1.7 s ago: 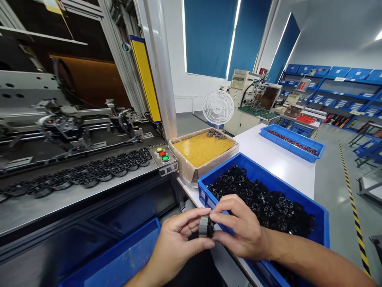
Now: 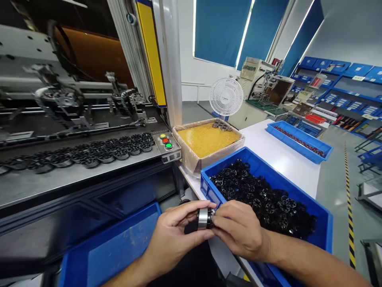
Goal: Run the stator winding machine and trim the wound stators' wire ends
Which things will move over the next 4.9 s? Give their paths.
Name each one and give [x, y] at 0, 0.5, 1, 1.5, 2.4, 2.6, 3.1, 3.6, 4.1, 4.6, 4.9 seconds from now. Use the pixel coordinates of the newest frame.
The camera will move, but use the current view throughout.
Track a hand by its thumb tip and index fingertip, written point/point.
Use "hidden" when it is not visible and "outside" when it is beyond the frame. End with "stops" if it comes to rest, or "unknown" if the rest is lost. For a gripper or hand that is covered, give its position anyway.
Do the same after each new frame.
silver stator core: [203, 218] [203, 222] [203, 222] [205, 223] outside [5, 168] hidden hidden hidden hidden hidden
silver stator core: hidden hidden hidden hidden hidden hidden hidden hidden [204, 169] [211, 230] [213, 228]
black plastic stator end cap: [211, 218] [211, 222] [210, 223] [209, 227] outside [4, 165] hidden hidden hidden hidden hidden
left hand: [213, 236]/[213, 206] [213, 241]/[212, 208] [213, 244]/[213, 209] [207, 234]/[214, 203] [16, 173]/[7, 170] [32, 174]/[27, 170] [200, 126]/[199, 120] [226, 127]/[225, 123] [213, 175]/[210, 161] [220, 256]/[218, 218] [222, 253]/[219, 216]
right hand: [215, 227]/[211, 225] [218, 226]/[212, 215] [216, 229]/[212, 219] [214, 236]/[212, 205] [226, 200]/[224, 190] [238, 194]/[237, 189] [245, 206]/[236, 204] [236, 207]/[232, 203] [239, 192]/[235, 191] [224, 226]/[218, 225] [230, 237]/[221, 221]

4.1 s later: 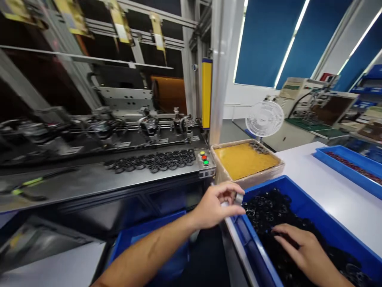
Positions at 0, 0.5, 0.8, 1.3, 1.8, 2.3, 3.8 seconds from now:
silver stator core: [238, 199] [245, 283] [248, 282] [242, 274] [235, 238] [231, 251] [179, 190]
black plastic stator end cap: hidden outside outside [249, 281] [236, 244] [226, 248] hidden
left hand: [249, 210]/[245, 191] outside/[254, 270] outside/[255, 268] outside/[251, 261] [231, 243]/[238, 226] [239, 266]/[245, 240] [179, 197]/[180, 184]
right hand: [276, 236]/[271, 232] [261, 285]/[255, 281] outside/[260, 279] outside/[249, 274] [278, 216]/[278, 209] [260, 225]/[261, 225] [256, 263]/[251, 243]

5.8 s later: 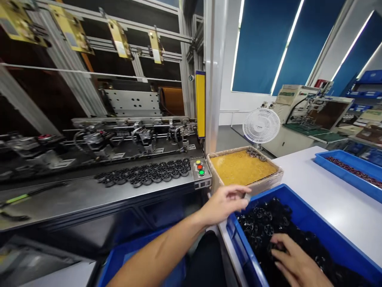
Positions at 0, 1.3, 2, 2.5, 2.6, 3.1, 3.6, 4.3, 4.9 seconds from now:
silver stator core: [246, 198] outside outside [232, 275] [227, 263] [237, 283] [218, 286] outside outside
black plastic stator end cap: hidden outside outside [233, 284] [227, 272] [230, 282] [212, 283] hidden hidden
left hand: [252, 202]/[252, 191] outside outside/[246, 284] outside/[239, 262] [225, 275]/[230, 247] outside/[243, 264] outside/[231, 267] outside/[248, 286] outside

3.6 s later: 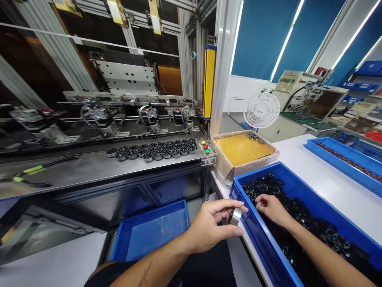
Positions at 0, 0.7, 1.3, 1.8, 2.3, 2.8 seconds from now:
silver stator core: [236, 216] [249, 227] [250, 229] [248, 224] [254, 234] [249, 238]
black plastic stator end cap: hidden [260, 232] [257, 231] [254, 229] [257, 239] [251, 243]
left hand: [244, 236]/[244, 206] [258, 247]/[257, 215] [259, 250]/[255, 219] [254, 234]/[255, 208] [253, 245]/[265, 224] [252, 252]/[266, 232]
right hand: [257, 205]/[256, 203] [265, 241]/[262, 219] [262, 243]/[258, 224] [258, 240]/[255, 222] [259, 243]/[255, 217] [255, 245]/[247, 231]

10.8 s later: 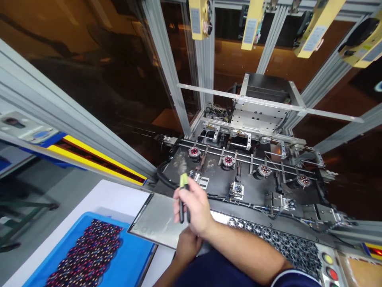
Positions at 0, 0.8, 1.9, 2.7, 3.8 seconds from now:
green and black wire cutters: [184, 188] [219, 177] [234, 215] [265, 189] [312, 205]
right hand: [177, 191]/[177, 187] [218, 171]/[215, 173] [234, 222]/[228, 219] [266, 189]/[262, 189] [313, 205]/[307, 204]

